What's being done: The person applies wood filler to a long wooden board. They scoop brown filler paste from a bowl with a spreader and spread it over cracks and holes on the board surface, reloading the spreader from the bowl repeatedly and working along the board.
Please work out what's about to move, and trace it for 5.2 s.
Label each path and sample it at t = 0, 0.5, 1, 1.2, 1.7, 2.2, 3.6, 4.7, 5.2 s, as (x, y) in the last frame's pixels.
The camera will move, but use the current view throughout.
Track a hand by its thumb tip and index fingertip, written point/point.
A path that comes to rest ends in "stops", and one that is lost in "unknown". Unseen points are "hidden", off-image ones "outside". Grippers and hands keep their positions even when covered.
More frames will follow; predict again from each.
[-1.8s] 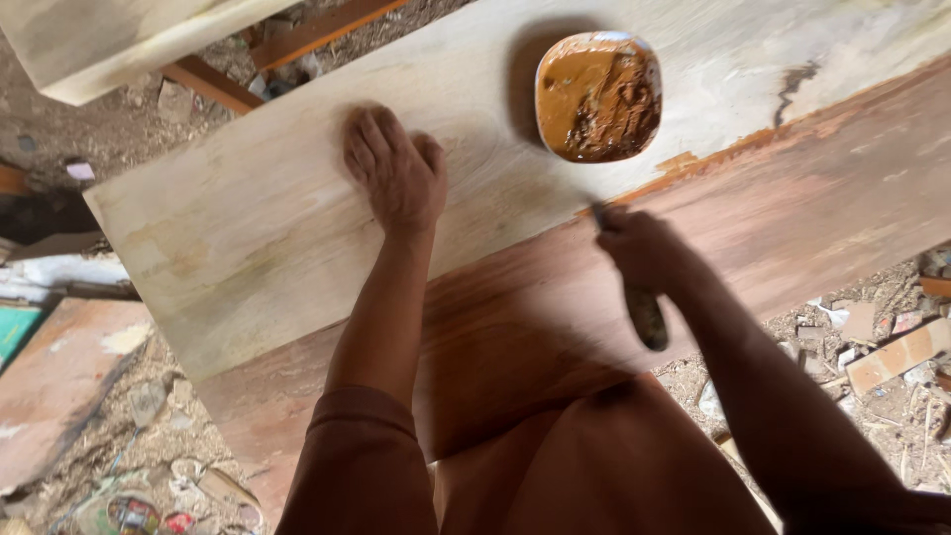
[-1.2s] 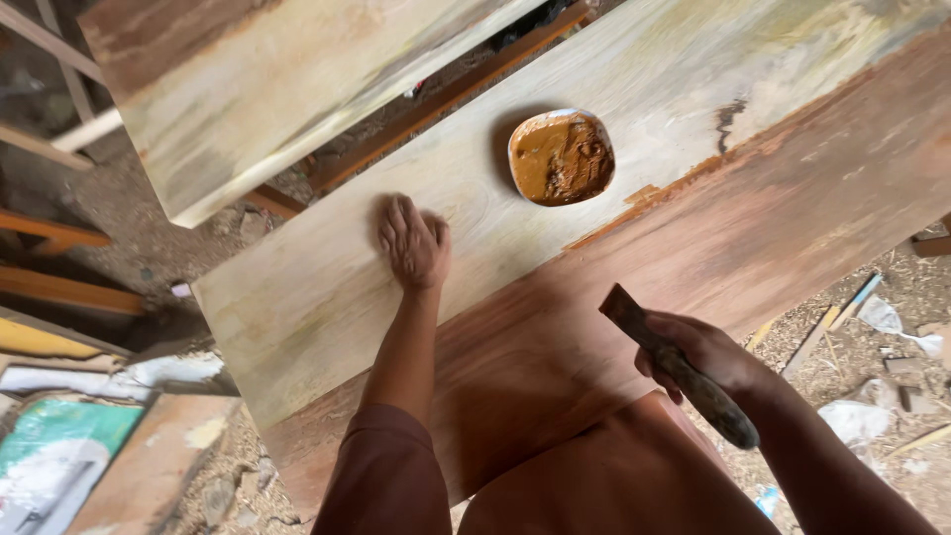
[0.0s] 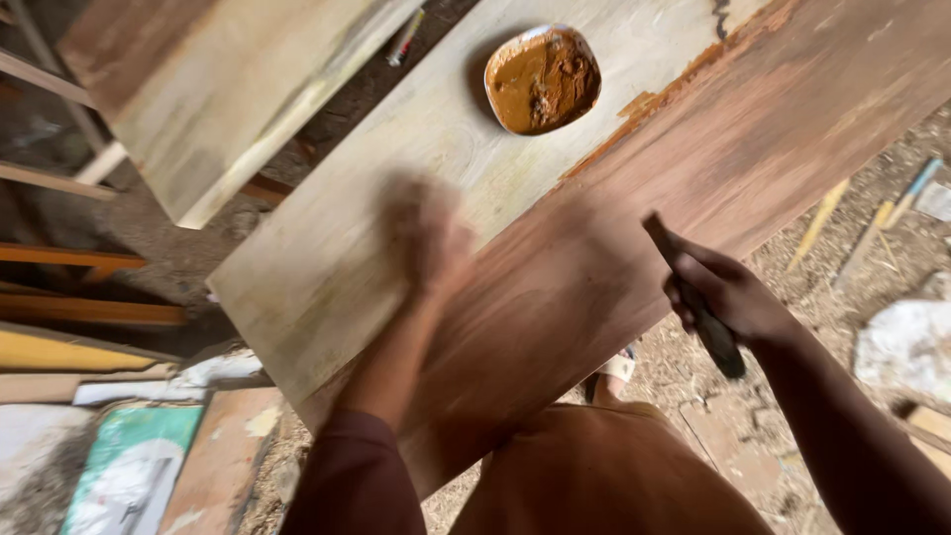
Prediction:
putty knife with dark handle: (694, 297) (657, 251) (668, 229) (644, 261) (658, 248) (670, 232) (622, 299) (642, 292) (634, 287)
left hand: (484, 228)/(461, 179) (421, 202)/(381, 176) (430, 202)/(390, 178) (430, 199)/(389, 174) (430, 199)/(387, 175) (426, 202)/(382, 177) stops
right hand: (685, 262)/(660, 240) (629, 243)/(638, 204) (637, 198)/(640, 188) (609, 233)/(619, 224) (630, 236)/(631, 193) (642, 205)/(648, 199) (585, 264)/(592, 244) (607, 259)/(608, 236) (606, 258)/(609, 229)

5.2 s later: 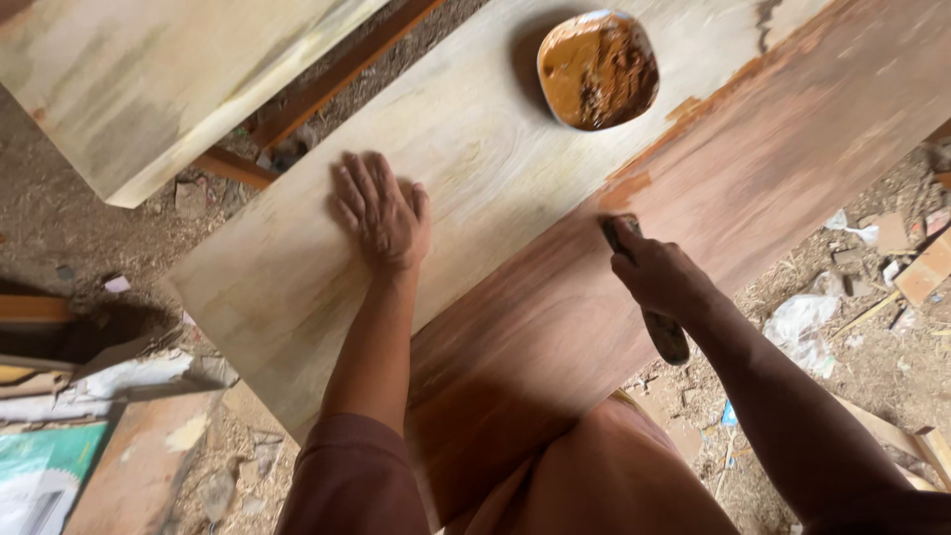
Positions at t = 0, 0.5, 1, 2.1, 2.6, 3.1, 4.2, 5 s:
putty knife with dark handle: (645, 288) (641, 281) (668, 235) (644, 291) (670, 260) (636, 270) (684, 228) (722, 224)
right hand: (620, 258)/(618, 228) (616, 248)/(618, 237) (640, 223)/(636, 176) (610, 259)/(603, 234) (637, 244)/(631, 210) (607, 237)/(613, 232) (651, 206)/(648, 176) (688, 215)/(684, 170)

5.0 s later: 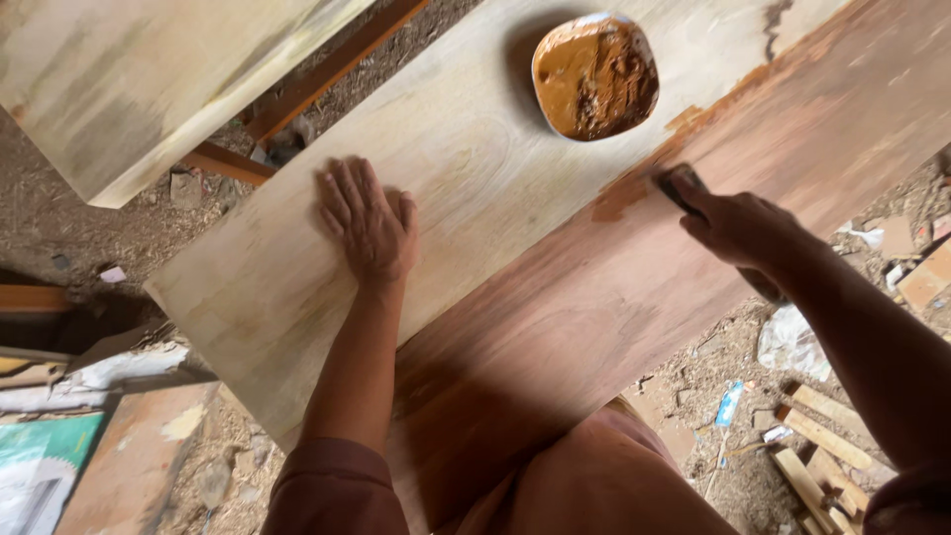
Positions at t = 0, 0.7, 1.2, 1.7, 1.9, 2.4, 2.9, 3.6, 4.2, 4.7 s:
putty knife with dark handle: (719, 233) (714, 253) (728, 213) (734, 270) (750, 285) (783, 257) (791, 203) (773, 193) (755, 205) (768, 208)
left hand: (407, 192)/(356, 156) (408, 189)/(355, 154) (404, 193)/(353, 158) (402, 192)/(349, 157) (402, 190)/(348, 156) (390, 188)/(337, 154) (347, 199)/(288, 182) (349, 200)/(293, 181) (360, 198)/(305, 179) (362, 199)/(306, 179)
right hand: (685, 223)/(683, 176) (656, 226)/(646, 179) (692, 189)/(690, 152) (684, 250)/(663, 206) (701, 251)/(695, 217) (792, 203)/(758, 226) (764, 178)/(761, 135) (742, 155)/(738, 138) (717, 169)/(715, 150) (730, 183)/(725, 151)

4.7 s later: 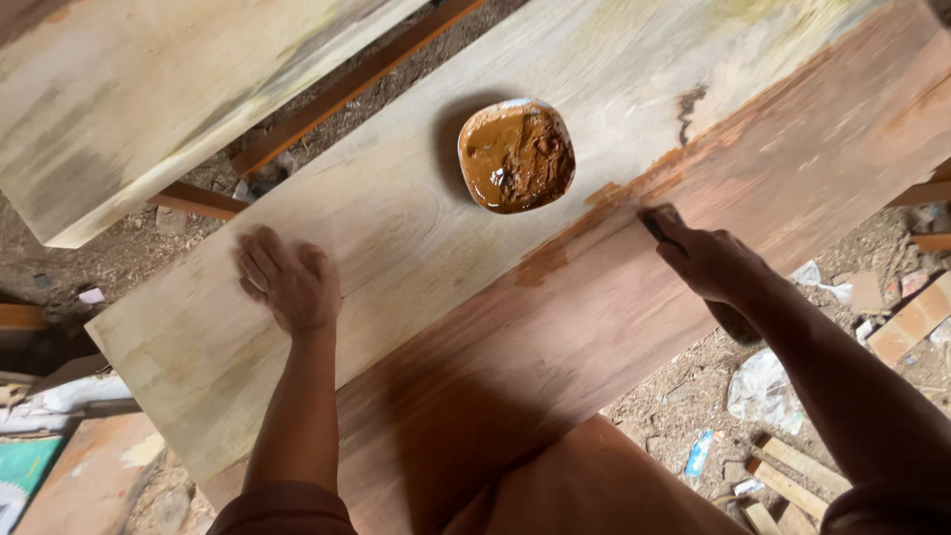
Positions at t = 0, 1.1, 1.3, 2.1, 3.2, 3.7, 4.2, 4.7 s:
putty knife with dark handle: (698, 273) (713, 269) (713, 231) (707, 249) (606, 398) (601, 335) (585, 311) (592, 320)
left hand: (315, 247)/(262, 227) (317, 242)/(267, 221) (323, 246)/(270, 225) (319, 244)/(268, 224) (331, 232)/(279, 213) (340, 231)/(290, 210) stops
right hand: (663, 247)/(662, 217) (663, 235)/(661, 209) (675, 201)/(673, 176) (667, 215)/(667, 184) (584, 350)/(569, 372) (574, 301)/(571, 268) (557, 295)/(557, 253) (553, 300)/(550, 258)

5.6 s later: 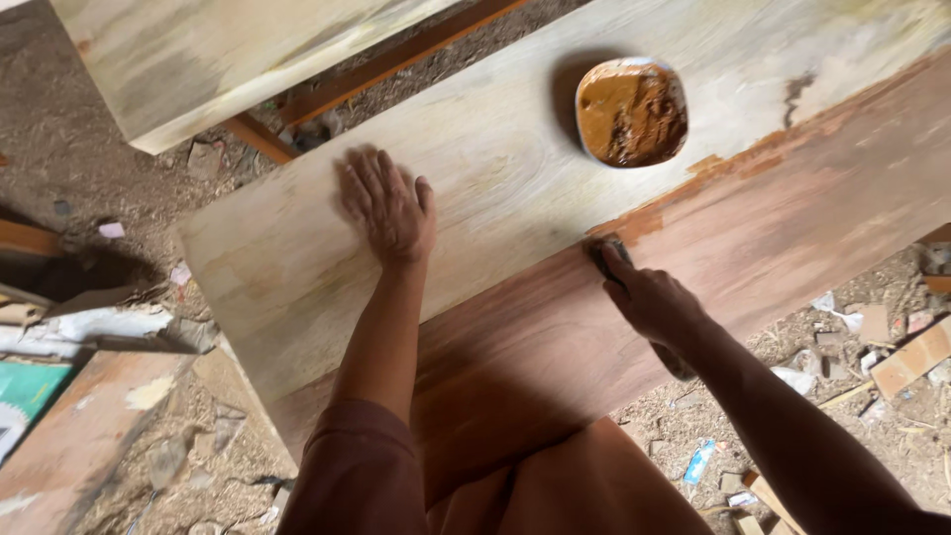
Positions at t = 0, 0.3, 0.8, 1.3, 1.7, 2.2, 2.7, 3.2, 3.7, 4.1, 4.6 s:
putty knife with dark handle: (640, 306) (656, 275) (671, 277) (629, 304) (644, 300) (643, 298) (665, 301) (662, 298) (634, 313) (662, 315) (641, 298)
right hand: (606, 286)/(607, 245) (625, 240)/(629, 220) (631, 244)/(626, 218) (595, 275)/(597, 261) (611, 280)/(608, 237) (610, 268)/(612, 238) (635, 273)/(635, 241) (637, 259)/(630, 234) (597, 277)/(595, 255) (616, 281)/(611, 252) (605, 280)/(605, 235)

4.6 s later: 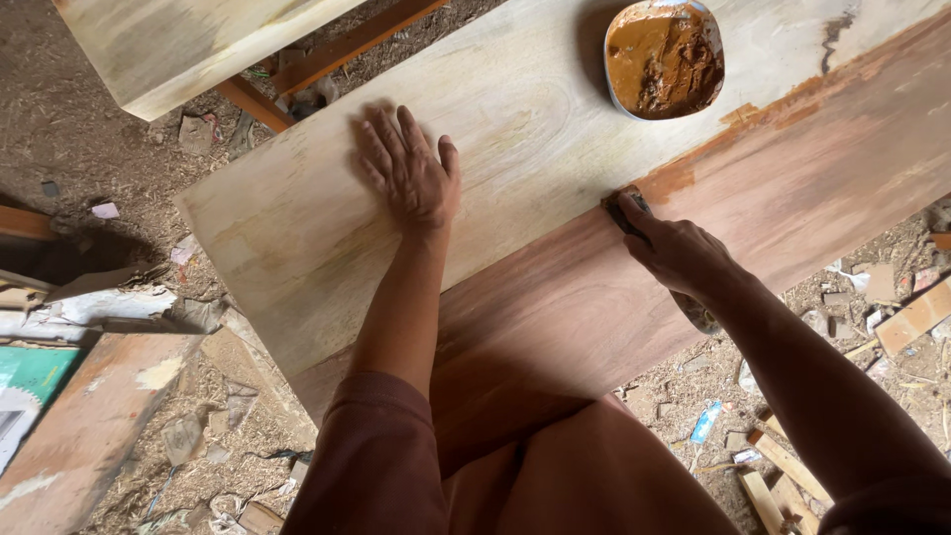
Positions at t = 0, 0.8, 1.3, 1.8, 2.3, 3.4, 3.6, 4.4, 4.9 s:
putty knife with dark handle: (663, 260) (657, 257) (634, 301) (732, 312) (747, 75) (749, 1) outside (702, 63) (746, 34)
left hand: (445, 141)/(397, 110) (447, 135)/(397, 103) (445, 128)/(395, 95) (439, 136)/(398, 100) (613, 174)/(583, 126) (642, 187)/(612, 131) (646, 187)/(612, 131) (659, 187)/(622, 127) (666, 184)/(627, 125)
right hand: (625, 243)/(625, 196) (620, 225)/(613, 193) (599, 285)/(586, 261) (731, 266)/(703, 281) (728, 92)/(702, 72) (707, 46)/(674, 44) (706, 44)/(673, 45) (657, 68)/(672, 69) (685, 56)/(680, 53)

